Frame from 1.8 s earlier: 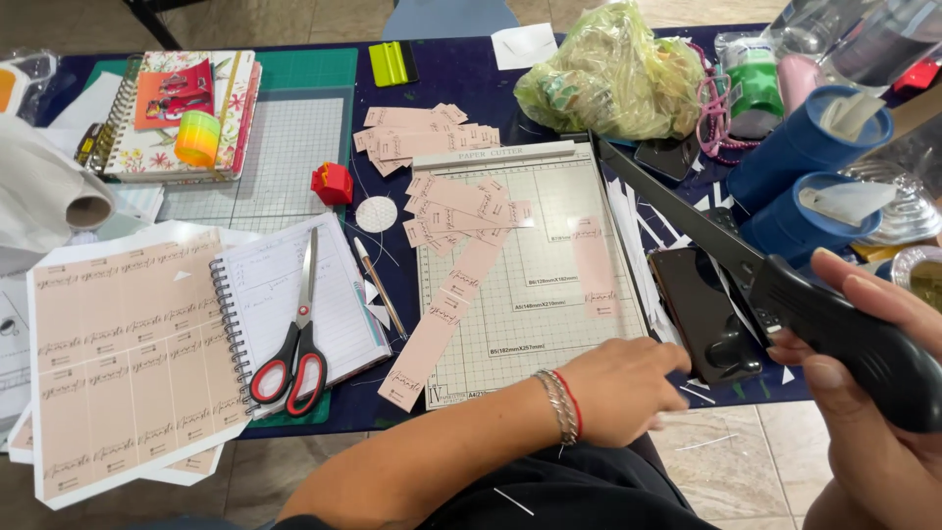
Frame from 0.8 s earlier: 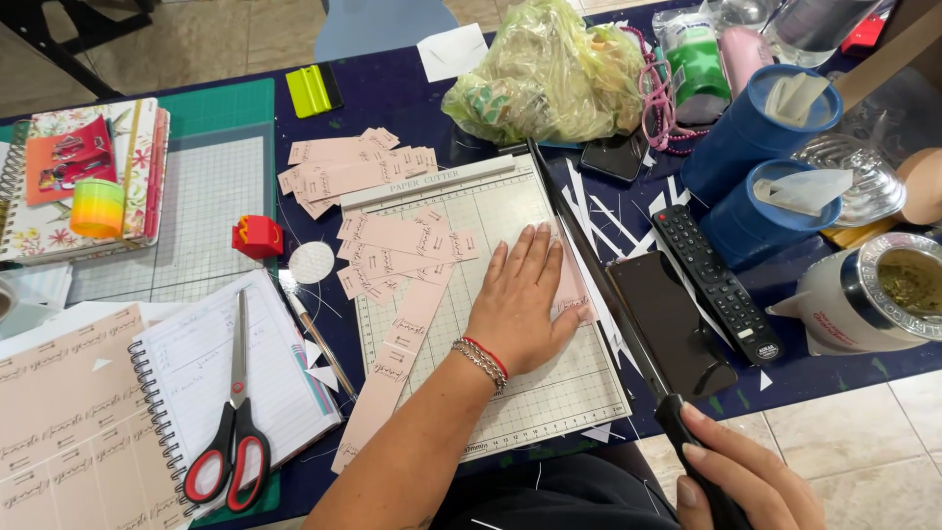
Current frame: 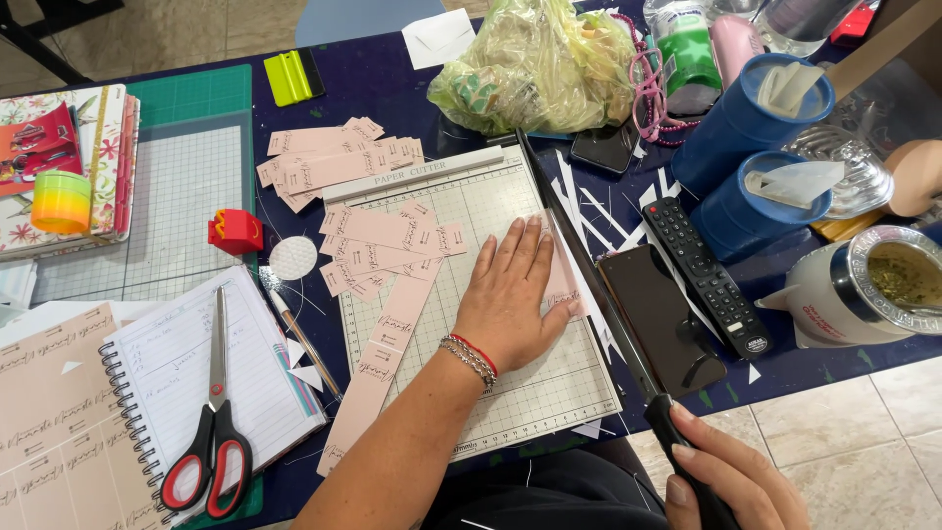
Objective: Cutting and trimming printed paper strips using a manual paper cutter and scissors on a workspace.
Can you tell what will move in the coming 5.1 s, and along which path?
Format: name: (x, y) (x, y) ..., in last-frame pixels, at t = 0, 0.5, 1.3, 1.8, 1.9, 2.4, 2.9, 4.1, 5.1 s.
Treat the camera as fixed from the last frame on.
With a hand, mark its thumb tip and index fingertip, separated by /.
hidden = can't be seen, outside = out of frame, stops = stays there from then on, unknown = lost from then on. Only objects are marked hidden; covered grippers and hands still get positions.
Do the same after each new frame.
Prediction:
black paper cutter blade arm: (624, 344) (623, 346) (620, 349) (627, 346) (627, 346) (626, 344) (625, 345) (624, 346) (656, 349)
left hand: (576, 298)/(551, 233) (577, 300)/(550, 234) (577, 300)/(550, 235) (576, 299)/(551, 235) (577, 299)/(551, 234) (577, 299)/(552, 234) (575, 300)/(552, 234) (576, 300)/(552, 235) (558, 310)/(558, 256)
right hand: (674, 465)/(677, 450) (675, 468)/(674, 450) (661, 469)/(665, 455) (682, 460)/(683, 443) (681, 461)/(681, 445) (674, 465)/(675, 449) (676, 465)/(677, 447) (674, 466)/(677, 448) (704, 460)/(745, 440)

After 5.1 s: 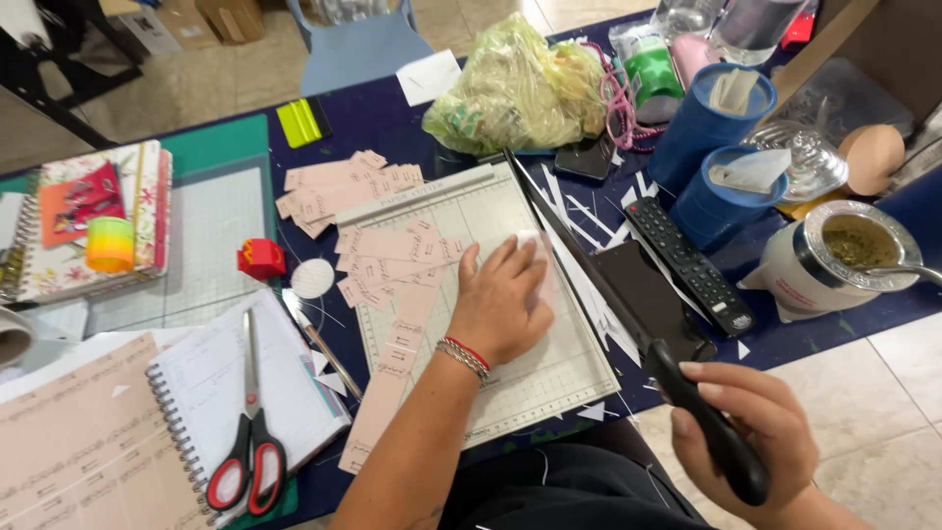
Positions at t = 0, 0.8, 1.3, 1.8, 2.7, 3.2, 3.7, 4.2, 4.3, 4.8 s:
black paper cutter blade arm: (633, 324) (651, 258) (650, 266) (657, 273) (612, 312) stops
short pink printed label: (539, 271) (509, 267) (509, 267) (532, 279) (551, 267) stops
left hand: (550, 305)/(547, 258) (555, 257)/(571, 242) (604, 275)/(622, 291) (561, 314)/(544, 268) (565, 287)/(538, 229) (563, 287)/(538, 229) (564, 287)/(538, 229) (562, 288)/(538, 229) (562, 287)/(538, 228) (570, 291)/(539, 228)
right hand: (683, 417)/(714, 394) (734, 295)/(752, 276) (712, 289)/(729, 273) (708, 301)/(732, 286) (664, 403)/(667, 405) (664, 402)/(666, 403) (668, 400)/(671, 402) (664, 405)/(669, 406) stops

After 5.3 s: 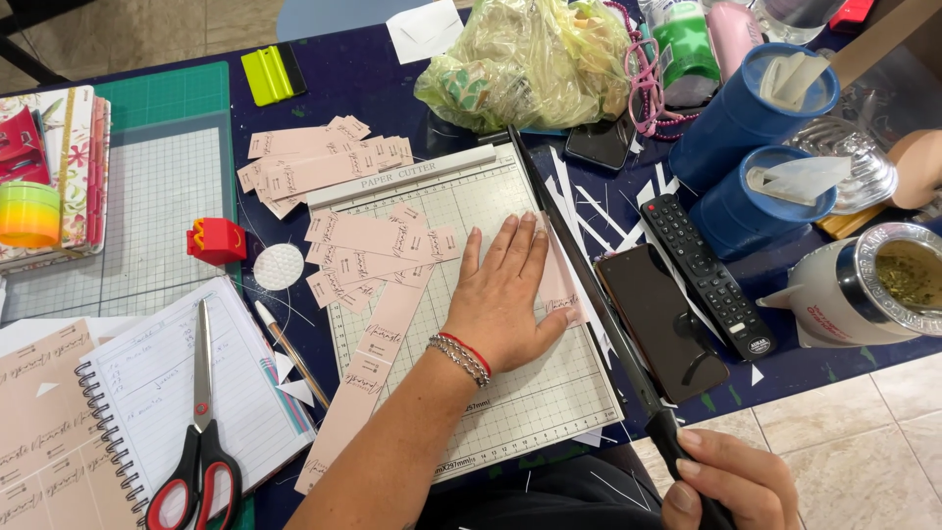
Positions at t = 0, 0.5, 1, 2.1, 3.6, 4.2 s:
black paper cutter blade arm: (626, 350) (608, 352) (643, 375) (699, 325) (698, 316) (704, 323)
short pink printed label: (555, 277) (558, 278) (564, 487) hidden hidden hidden
long pink printed strip: (367, 374) (367, 374) (367, 374) (367, 374) (379, 412) (396, 298)
left hand: (577, 306)/(544, 231) (578, 311)/(546, 232) (536, 438)/(545, 439) (561, 261)/(547, 227) (346, 468)/(352, 416) (318, 371)/(336, 338)
right hand: (678, 473)/(685, 470) (647, 476)/(661, 465) (702, 459)/(710, 456) (795, 336)/(797, 356) (777, 318)/(788, 324) (782, 326)/(786, 343)

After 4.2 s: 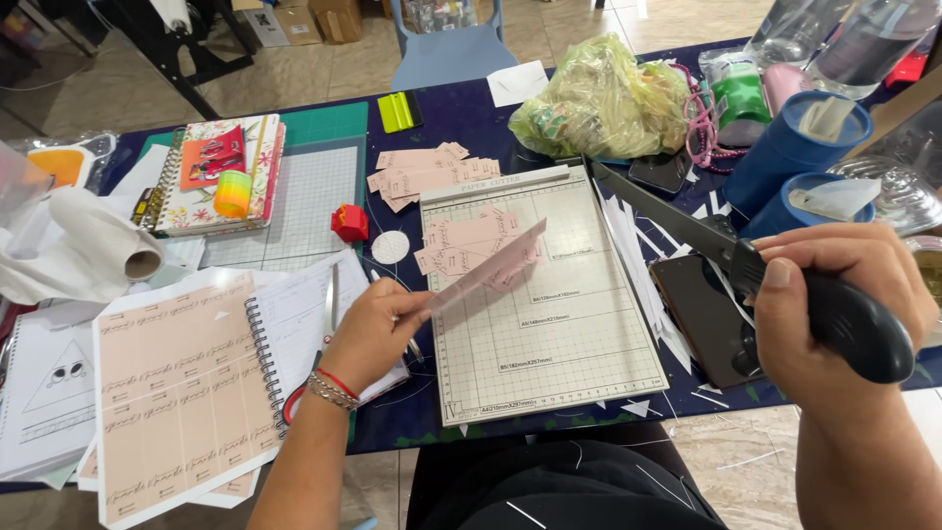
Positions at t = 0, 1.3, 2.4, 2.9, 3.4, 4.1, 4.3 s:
black paper cutter blade arm: (729, 255) (725, 260) (664, 321) stops
long pink printed strip: (486, 269) (613, 288) (619, 255) stops
long pink printed strip: (486, 272) (470, 296) stops
left hand: (423, 314)/(437, 294) (577, 297)/(579, 302) (640, 320)/(613, 266) stops
right hand: (783, 251)/(789, 267) (782, 267)/(784, 276) (699, 410)/(712, 409) (698, 411)/(710, 412) (700, 412)/(711, 413) (700, 413)/(714, 414) (697, 416)/(707, 417)

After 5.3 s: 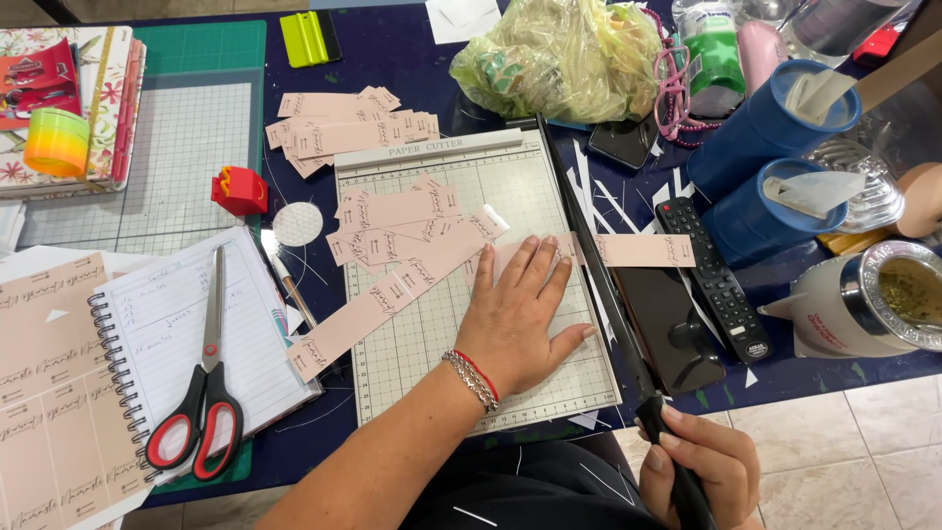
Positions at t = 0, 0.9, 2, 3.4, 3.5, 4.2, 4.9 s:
black paper cutter blade arm: (620, 336) (692, 326) (630, 326) (627, 332) (627, 333) (620, 348) (620, 348)
long pink printed strip: (534, 256) (547, 306) (575, 270) (576, 275) (577, 275) (582, 270) (569, 304)
left hand: (593, 327)/(567, 258) (565, 324)/(548, 276) (583, 295)/(573, 231) (585, 300)/(574, 230) (585, 300)/(574, 231) (614, 385)/(588, 287) (604, 431)/(591, 350)
right hand: (658, 443)/(668, 445) (744, 378)/(761, 390) (679, 433)/(683, 436) (667, 438)/(675, 444) (665, 439)/(673, 443) (688, 356)/(675, 317) (660, 241)/(655, 239)

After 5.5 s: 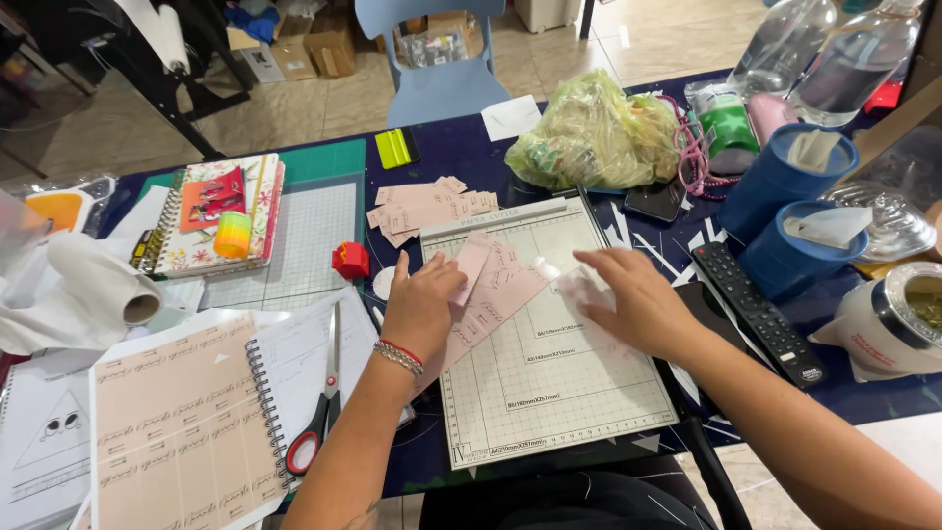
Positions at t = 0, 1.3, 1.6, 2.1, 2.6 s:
black paper cutter blade arm: (664, 377) (734, 311) (721, 303) (705, 349) (678, 366)
short pink printed label: (598, 305) (580, 325) (580, 325) (603, 300) (613, 292)
left hand: (452, 288)/(466, 282) (631, 265)/(601, 239) (671, 411)/(712, 408) (628, 335)/(597, 274) (636, 334)/(604, 270)
right hand: (595, 309)/(580, 251) (849, 421)/(822, 325) (807, 438)/(812, 319) (746, 508)/(753, 389) (717, 493)/(716, 424)

